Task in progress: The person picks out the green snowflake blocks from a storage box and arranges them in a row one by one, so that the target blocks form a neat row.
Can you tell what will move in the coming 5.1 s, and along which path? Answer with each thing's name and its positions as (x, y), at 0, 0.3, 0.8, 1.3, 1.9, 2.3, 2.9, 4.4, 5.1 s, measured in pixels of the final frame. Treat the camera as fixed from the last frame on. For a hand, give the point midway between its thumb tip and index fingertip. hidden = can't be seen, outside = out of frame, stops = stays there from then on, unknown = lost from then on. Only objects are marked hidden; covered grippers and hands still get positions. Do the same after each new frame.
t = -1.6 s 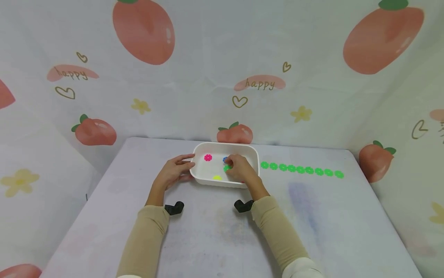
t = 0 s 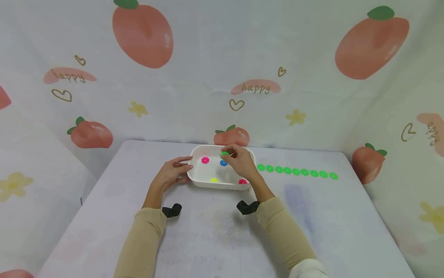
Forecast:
green snowflake block: (225, 154) (228, 154) (234, 154) (245, 154) (266, 157) (279, 157) (296, 157) (342, 167) (343, 176)
right hand: (219, 155) (223, 153) (231, 152) (241, 153) (264, 154) (279, 155) (297, 155) (345, 167) (349, 176)

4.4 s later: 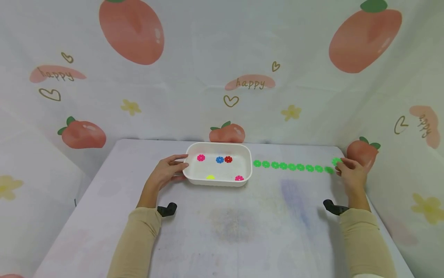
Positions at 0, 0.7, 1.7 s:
right hand: (339, 161) (344, 170) (320, 160)

